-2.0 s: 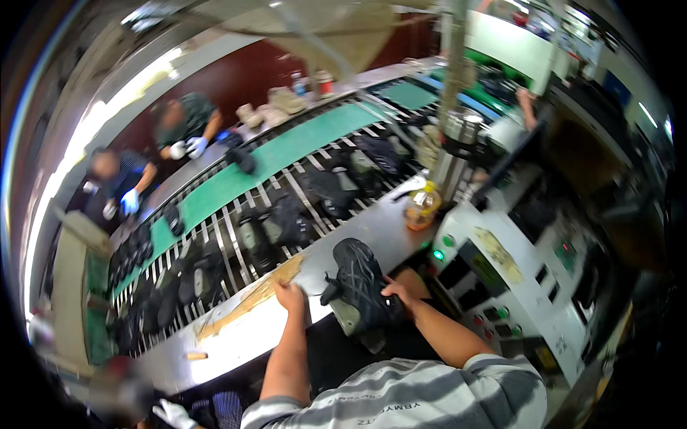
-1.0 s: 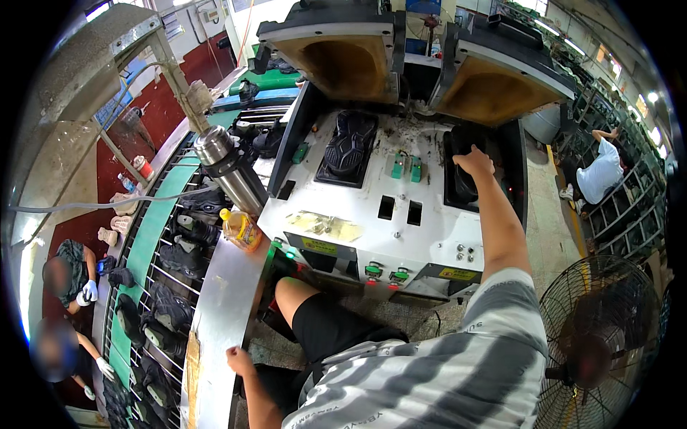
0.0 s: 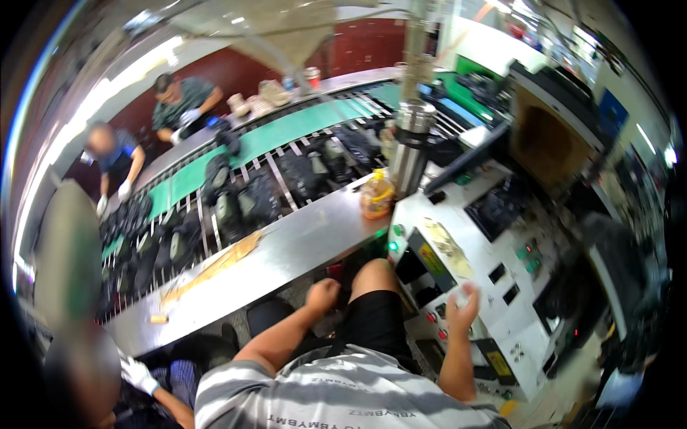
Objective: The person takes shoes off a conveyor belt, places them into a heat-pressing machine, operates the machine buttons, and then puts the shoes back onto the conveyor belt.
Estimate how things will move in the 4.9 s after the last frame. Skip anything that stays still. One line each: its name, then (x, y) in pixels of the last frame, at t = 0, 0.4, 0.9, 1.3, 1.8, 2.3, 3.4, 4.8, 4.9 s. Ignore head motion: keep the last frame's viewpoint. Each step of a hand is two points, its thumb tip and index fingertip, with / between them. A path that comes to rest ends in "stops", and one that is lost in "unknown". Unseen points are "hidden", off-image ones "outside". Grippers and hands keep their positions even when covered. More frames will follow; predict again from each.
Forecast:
black sneaker on green last: (499, 206) (505, 207) (522, 204) (415, 213) (211, 272) (221, 270) stops
black sneaker on green last: (217, 177) (217, 177) (217, 177) (217, 177) (217, 177) (217, 177) (205, 170) (521, 205) (512, 213)
left hand: (337, 287)/(337, 287) (268, 378)/(269, 379) (258, 351)/(259, 352) (291, 303)/(285, 284) (221, 294)/(203, 290) (202, 228)/(191, 217) (195, 176)/(206, 175) (303, 270)/(313, 265) (304, 271)/(314, 266)
right hand: (457, 293)/(468, 287) (517, 188)/(530, 196) (485, 219)/(519, 226) (389, 241)/(391, 231) (250, 270)/(248, 263) (289, 242)/(293, 243) (284, 245)/(288, 245) (521, 191)/(550, 196) (515, 193)/(543, 199)

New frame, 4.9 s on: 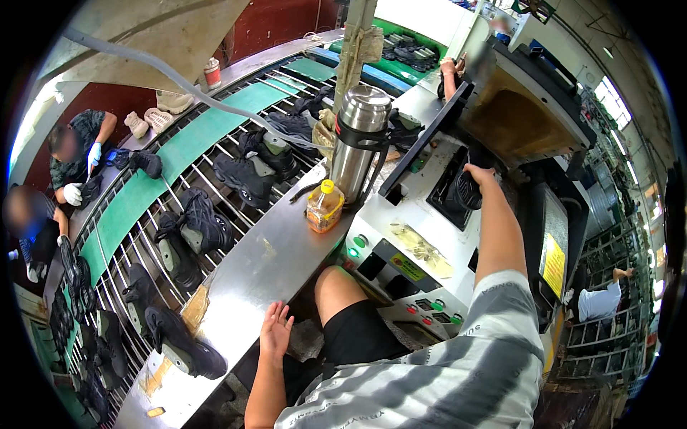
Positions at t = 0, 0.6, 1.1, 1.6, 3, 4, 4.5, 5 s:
black sneaker on green last: hidden hidden hidden hidden (536, 247) (517, 307) (229, 363) (193, 385)
black sneaker on green last: (185, 343) (185, 343) (185, 343) (171, 290) (168, 261) stops
black sneaker on green last: (466, 184) (451, 186) hidden hidden hidden hidden hidden hidden
left hand: (270, 315)/(277, 302) (342, 252)/(352, 248) (228, 377)/(203, 379) (182, 293)/(159, 294) (215, 332)/(213, 330) (267, 336)/(265, 331) (237, 411)/(226, 376) (218, 404)/(196, 402)
right hand: (467, 165)/(495, 166) (389, 312)/(389, 313) (271, 313)/(274, 315) (249, 296)/(263, 306) (522, 260)/(544, 254) (490, 305)/(501, 302) (281, 407)/(266, 383) (291, 379)/(285, 369)

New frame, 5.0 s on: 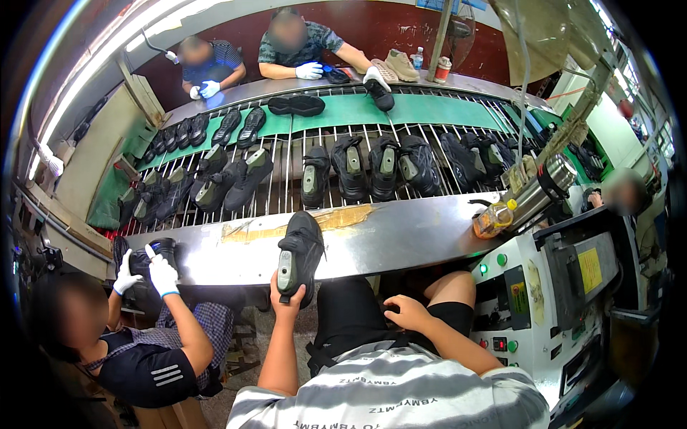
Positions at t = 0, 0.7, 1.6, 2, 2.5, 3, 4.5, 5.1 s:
black sneaker on green last: (299, 257) (301, 246) (298, 244) (305, 239) stops
black sneaker on green last: (296, 105) (296, 105) (296, 105) (296, 105) (296, 105) (302, 103) (452, 286) (536, 381)
left hand: (301, 288)/(279, 272) (306, 274)/(282, 262) (300, 269)/(272, 258) (281, 133)/(277, 133) (299, 101)/(284, 119) (309, 90)/(286, 111) (395, 267)/(427, 264) (505, 335)/(504, 339)
right hand: (386, 314)/(386, 305) (382, 321)/(383, 314) (392, 308)/(391, 302) (386, 206)/(388, 200) (383, 213)/(387, 211) (383, 213)/(387, 209) (499, 272)/(491, 261) (541, 397)/(542, 379)

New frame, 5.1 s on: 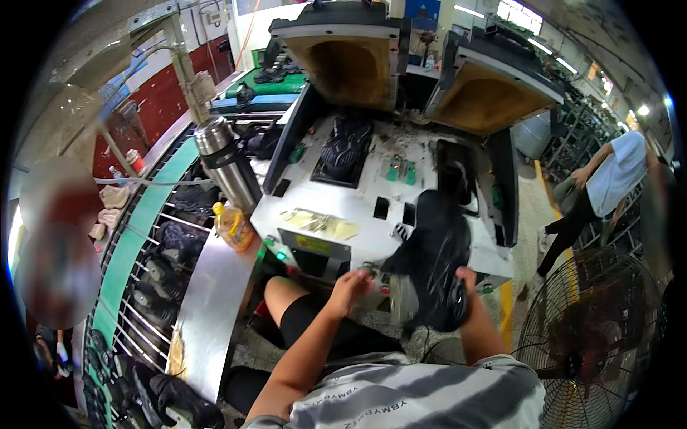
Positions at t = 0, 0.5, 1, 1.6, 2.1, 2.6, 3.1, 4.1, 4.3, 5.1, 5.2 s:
black sneaker on green last: (185, 402) (185, 402) (185, 402) (185, 402) (185, 393) (152, 339) (151, 320) stops
black sneaker on green last: (345, 146) (345, 146) (345, 146) (345, 146) (334, 155) (377, 147) (380, 134) outside outside (180, 415) (173, 406)
black sneaker on green last: (432, 263) (470, 177) (464, 173) stops
black sneaker on green last: (131, 386) (131, 386) (131, 386) (131, 386) (131, 386) (131, 386) (131, 386) (153, 393) (152, 394) (150, 344) (178, 308)
left hand: (358, 275)/(365, 274) (350, 295)/(351, 292) (396, 304)/(396, 302) (208, 367)/(200, 361) (206, 404)/(190, 412) (157, 340)/(144, 352) (198, 358)/(191, 357) outside outside (202, 426)/outside (192, 417)/(183, 426)
right hand: (455, 268)/(435, 254) (464, 157)/(479, 148) (489, 283)/(489, 287) (376, 308)/(381, 309) (327, 168)/(330, 152) (361, 136)/(380, 118) (358, 158)/(386, 145) (154, 393)/(172, 392) (145, 390)/(164, 397) (167, 332)/(168, 339) (217, 298)/(202, 295)

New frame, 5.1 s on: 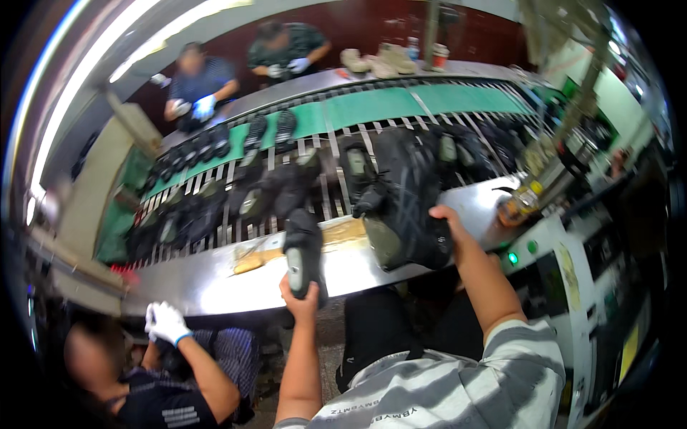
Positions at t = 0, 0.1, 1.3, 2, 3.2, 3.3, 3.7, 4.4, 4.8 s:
black sneaker on green last: (304, 257) (301, 242) (308, 248) stops
black sneaker on green last: hidden hidden hidden hidden hidden (624, 330) (621, 327) (621, 365) (540, 269)
black sneaker on green last: (408, 202) (488, 217) (605, 243) (616, 245) hidden hidden hidden hidden hidden
left hand: (312, 285)/(291, 275) (308, 269)/(285, 263) (384, 258)/(383, 253) (492, 236)/(492, 240) (444, 239)/(439, 242) (442, 239)/(437, 242) (438, 241)/(435, 244) (453, 247)/(450, 247) (493, 304)/(488, 264)
right hand: (431, 211)/(413, 213) (514, 245)/(490, 224) (609, 230)/(616, 243) (575, 340)/(582, 335) (575, 338)/(582, 328) (580, 341)/(587, 333) (619, 328)/(630, 334) (603, 357)/(608, 367) (530, 301)/(529, 275)

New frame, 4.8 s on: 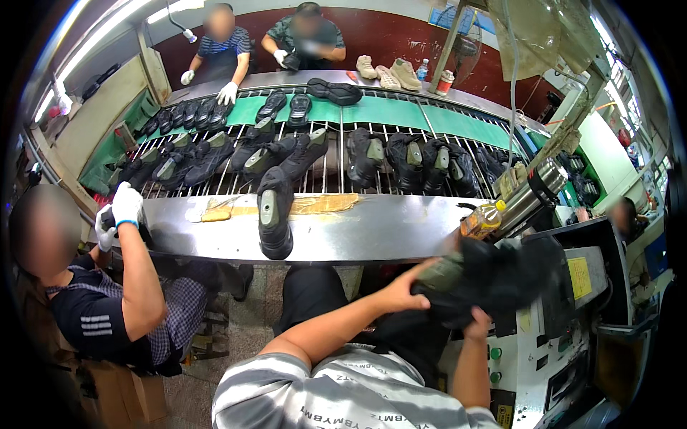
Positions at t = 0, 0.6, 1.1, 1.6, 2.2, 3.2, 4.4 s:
black sneaker on green last: (485, 279) (302, 225) (314, 213) (312, 213) (313, 211) (312, 203) (312, 203)
left hand: (428, 301)/(431, 262) (302, 241)/(285, 224) (311, 227)/(296, 208) (311, 227)/(295, 210) (319, 211)/(311, 195) (312, 213)/(302, 200) unknown
right hand: (470, 312)/(474, 288) (381, 289)/(380, 280) (440, 304)/(441, 304) (439, 298)/(440, 300) (380, 219)/(378, 213) (337, 91)/(338, 108) (341, 90)/(342, 98)

